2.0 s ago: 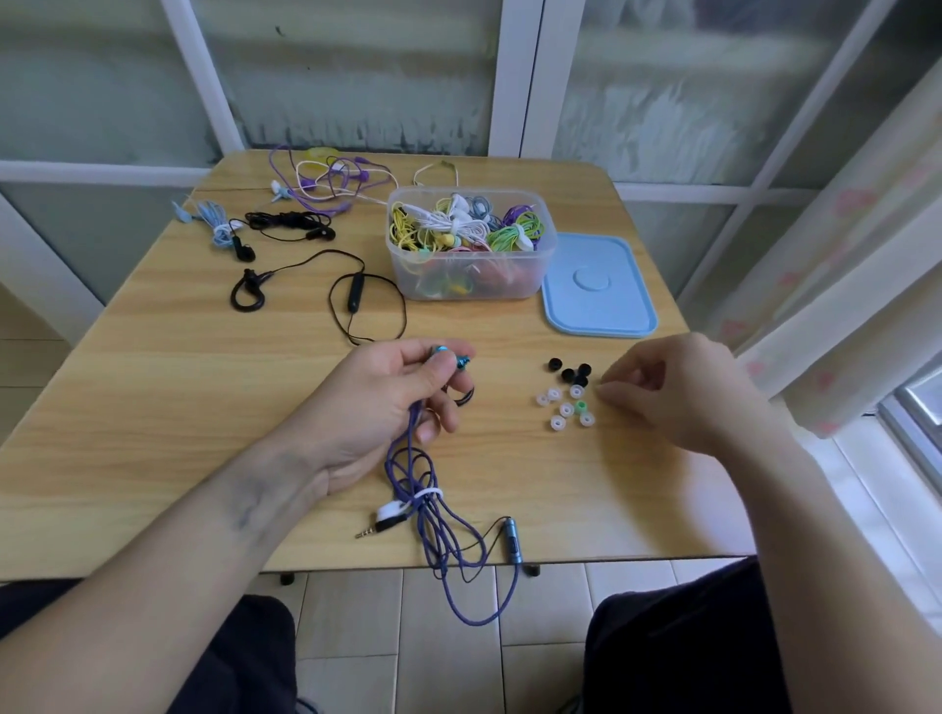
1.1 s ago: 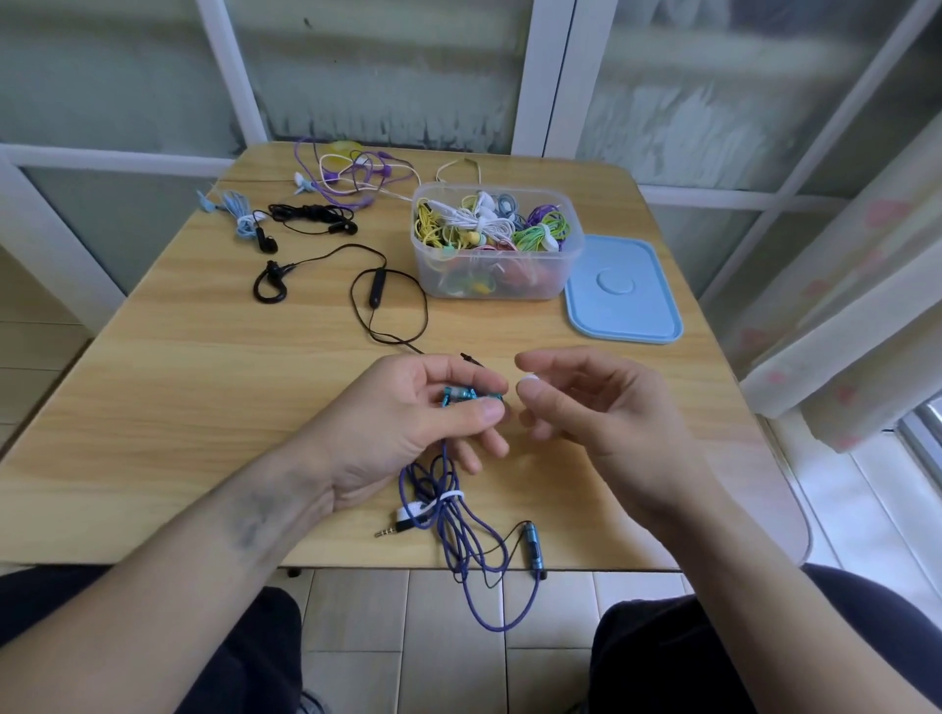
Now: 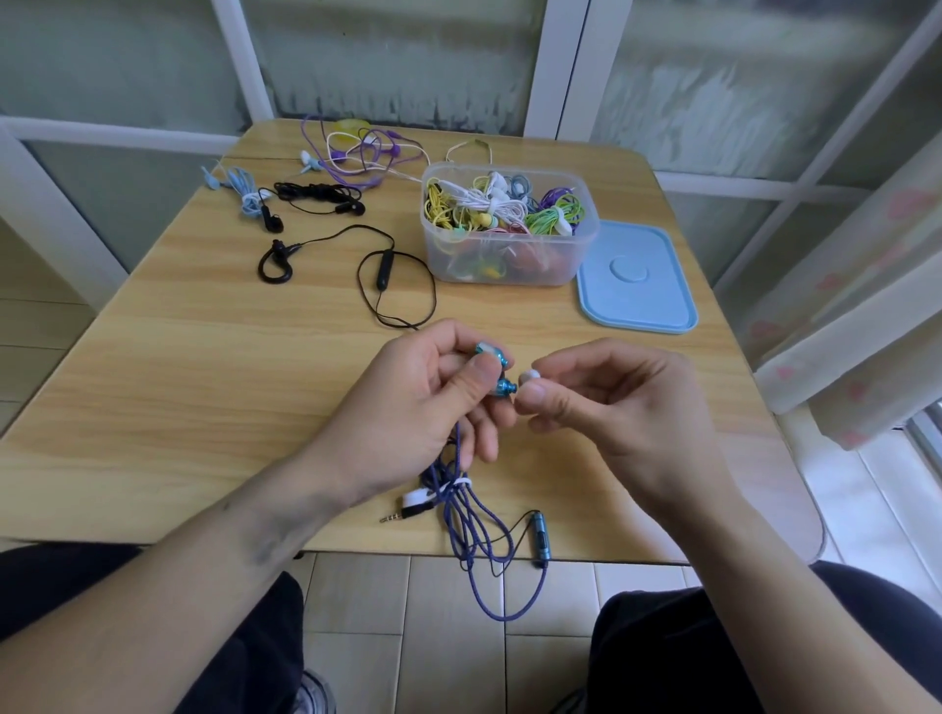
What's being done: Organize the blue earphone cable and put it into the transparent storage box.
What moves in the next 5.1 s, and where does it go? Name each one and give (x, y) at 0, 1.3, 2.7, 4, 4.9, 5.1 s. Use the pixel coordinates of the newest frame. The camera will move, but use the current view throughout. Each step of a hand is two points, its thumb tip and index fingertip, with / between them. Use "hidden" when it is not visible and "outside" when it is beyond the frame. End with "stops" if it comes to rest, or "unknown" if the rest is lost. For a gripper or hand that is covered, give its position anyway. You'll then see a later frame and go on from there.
white silicone ear tip: (530, 377) (505, 347) (537, 359) (530, 382) (530, 403) (530, 406)
left hand: (502, 360)/(506, 367) (496, 357)/(489, 355) (509, 359)/(509, 332) (517, 390)/(520, 364) (518, 415)/(524, 386) (521, 419)/(526, 391)
right hand: (526, 398)/(535, 381) (504, 394)/(504, 350) (553, 377)/(537, 354) (545, 386)/(530, 358) (544, 410)/(522, 399) (546, 416)/(532, 405)

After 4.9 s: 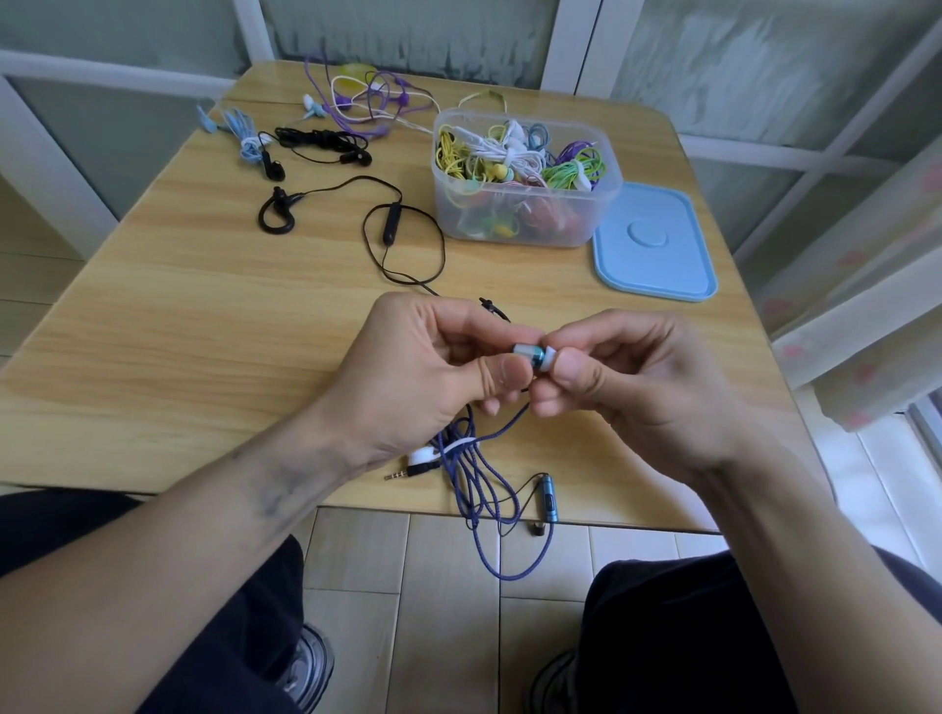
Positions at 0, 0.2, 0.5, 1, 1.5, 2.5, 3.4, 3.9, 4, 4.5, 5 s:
white silicone ear tip: (548, 359) (548, 361) (549, 365) (549, 360) (540, 345) (540, 344) (540, 338) (537, 329) (536, 338) (534, 325) (550, 324)
left hand: (534, 372)/(541, 343) (537, 377)/(543, 348) (537, 379)/(548, 355) (534, 369)/(549, 361) (523, 348)/(536, 337) (525, 346)/(534, 321) (516, 339)/(534, 318) (527, 338)/(531, 315) (530, 349)/(532, 328) (514, 341)/(525, 308) (539, 336)/(542, 300)
right hand: (563, 367)/(539, 355) (565, 373)/(550, 361) (556, 374)/(560, 363) (547, 357)/(560, 357) (543, 347)/(541, 332) (550, 347)/(543, 342) (548, 349)/(522, 341) (543, 339)/(544, 318) (541, 343)/(537, 326) (543, 333)/(526, 333) (564, 334)/(554, 329)

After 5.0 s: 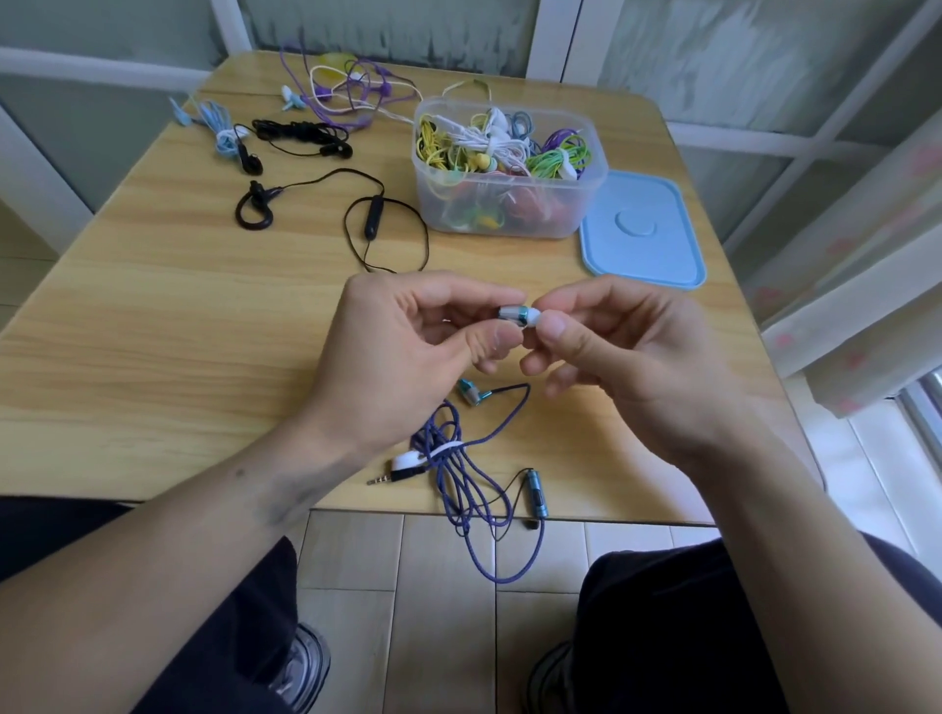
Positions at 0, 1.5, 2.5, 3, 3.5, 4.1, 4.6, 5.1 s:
dark blue earphones: (447, 452) (479, 467) (451, 451) (460, 433) (452, 439) (463, 435) stops
white silicone ear tip: (533, 317) hidden hidden hidden (464, 358) hidden hidden hidden
white silicone ear tip: hidden hidden (545, 437) hidden hidden (531, 331) (526, 343) (527, 354)
left hand: (522, 329)/(524, 292) (542, 488)/(544, 423) (521, 429)/(463, 392) (472, 350)/(485, 343) (483, 298)/(502, 343) (511, 325)/(513, 324) (511, 325)/(513, 325) (513, 348)/(518, 337)
right hand: (546, 326)/(537, 322) (546, 487)/(554, 469) (530, 457)/(543, 436) (551, 403)/(558, 386) (534, 355)/(523, 343) (547, 346)/(535, 327) (539, 354)/(524, 341) (543, 369)/(522, 356)

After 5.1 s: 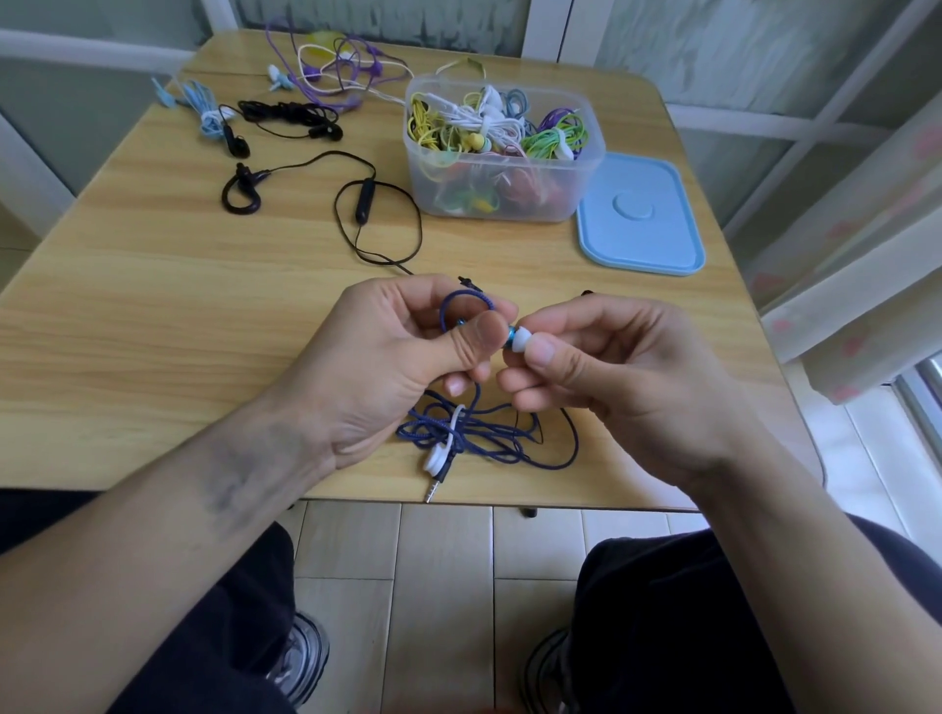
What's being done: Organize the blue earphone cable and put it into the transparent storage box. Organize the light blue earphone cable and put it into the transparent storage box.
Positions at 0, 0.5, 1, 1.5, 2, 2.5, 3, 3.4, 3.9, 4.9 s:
dark blue earphones: (461, 425) (459, 429) (458, 429) (455, 426) (463, 425) (456, 420) (463, 332) (575, 3) (517, 106) hidden
white silicone ear tip: hidden hidden hidden hidden (478, 342) (447, 342) hidden hidden hidden hidden
white silicone ear tip: (521, 339) (518, 346) (510, 338) (511, 324) (512, 310) (468, 322) hidden hidden hidden hidden
left hand: (507, 332)/(512, 322) (529, 336)/(514, 328) (509, 316)/(503, 329) (506, 306)/(480, 313) (501, 291)/(503, 312) (460, 289)/(457, 300) (441, 262)/(445, 277) outside (513, 143)/(529, 149) (210, 154)/(234, 89)
right hand: (538, 354)/(516, 341) (535, 360)/(514, 348) (514, 336)/(511, 321) (507, 318)/(500, 301) (517, 326)/(519, 301) (495, 522)/(504, 382) (488, 307)/(489, 318) (590, 34)/(595, 33) (536, 92)/(529, 133) (507, 46)/(489, 18)

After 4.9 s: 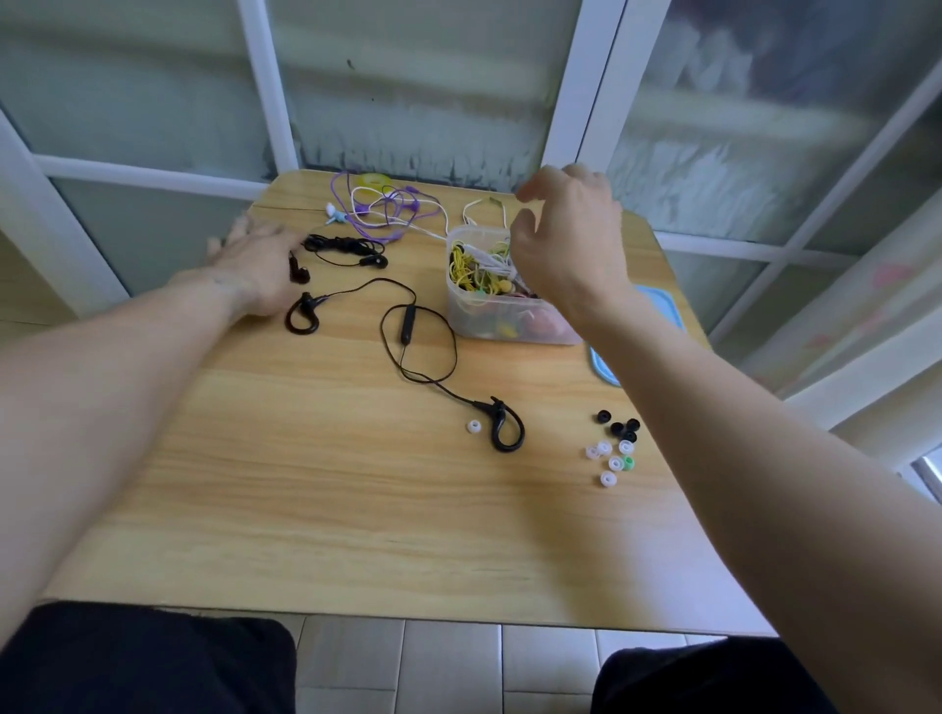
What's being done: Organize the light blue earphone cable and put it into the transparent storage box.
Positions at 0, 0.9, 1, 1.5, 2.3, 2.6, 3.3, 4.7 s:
light blue earphones: hidden (370, 266) (390, 271) (466, 331) (476, 339) (468, 404) (470, 539) (479, 544)
bundled black earphones: (341, 246) (386, 315) (406, 315) (385, 310) stops
left hand: (276, 280)/(301, 227) (369, 249)/(359, 263) (377, 263)/(373, 271) (462, 338)/(464, 332) (466, 349)/(505, 359) (469, 346)/(499, 404) (541, 463)/(540, 470) (524, 456)/(537, 447)
right hand: (536, 220)/(520, 196) (445, 325)/(446, 282) (410, 337)/(420, 278) (476, 350)/(486, 323) (500, 443)/(489, 466) (561, 418)/(533, 426) (554, 468)/(536, 439) (606, 483)/(615, 479)

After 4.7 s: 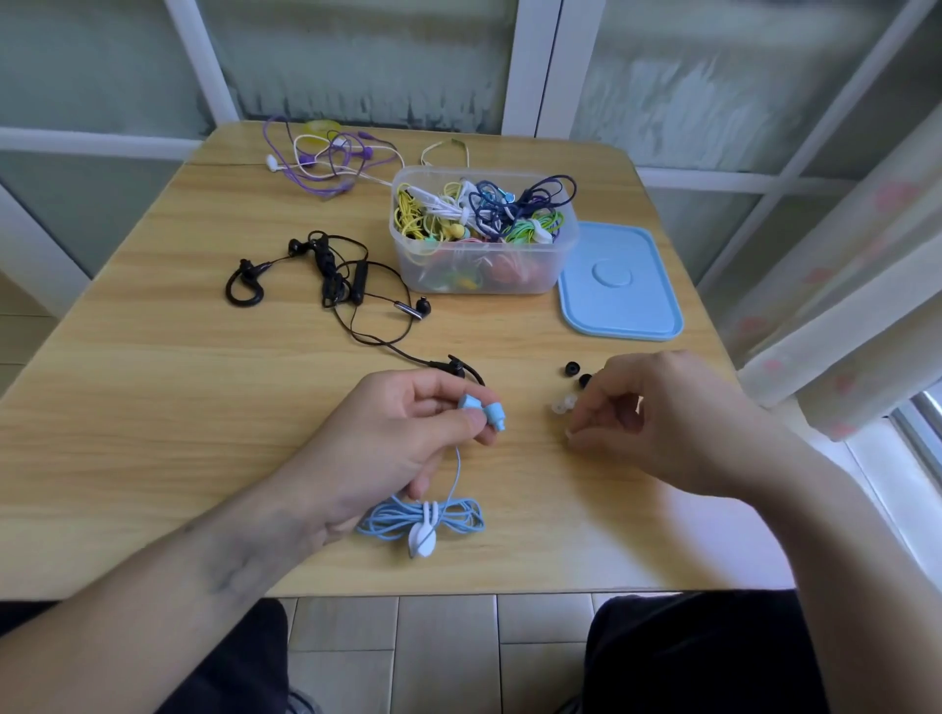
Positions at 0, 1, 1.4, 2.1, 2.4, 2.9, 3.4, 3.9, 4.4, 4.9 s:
light blue earphones: (425, 515) (434, 520) (433, 518) (430, 518) (432, 521) (446, 528) (446, 515) (441, 506) (451, 515) (460, 522)
white silicone ear tip: (570, 433) (523, 423) (499, 418) (495, 410) (495, 417) (491, 410) (495, 402) (499, 395) (528, 417) (524, 426)
left hand: (477, 417)/(491, 407) (486, 395)/(493, 391) (482, 397)/(495, 382) (481, 410)/(491, 395) (484, 422)/(494, 408) (479, 419)/(492, 408) (469, 401)/(488, 394) (485, 406)/(479, 379) (487, 420)/(491, 400) (478, 375)/(497, 410)
right hand: (572, 441)/(579, 435) (519, 435)/(521, 420) (508, 437)/(517, 416) (511, 411)/(500, 406) (506, 419)/(497, 421) (494, 411)/(505, 408) (487, 393)/(471, 370) (510, 389)/(508, 380) (605, 387)/(596, 388) (562, 400)/(562, 409)

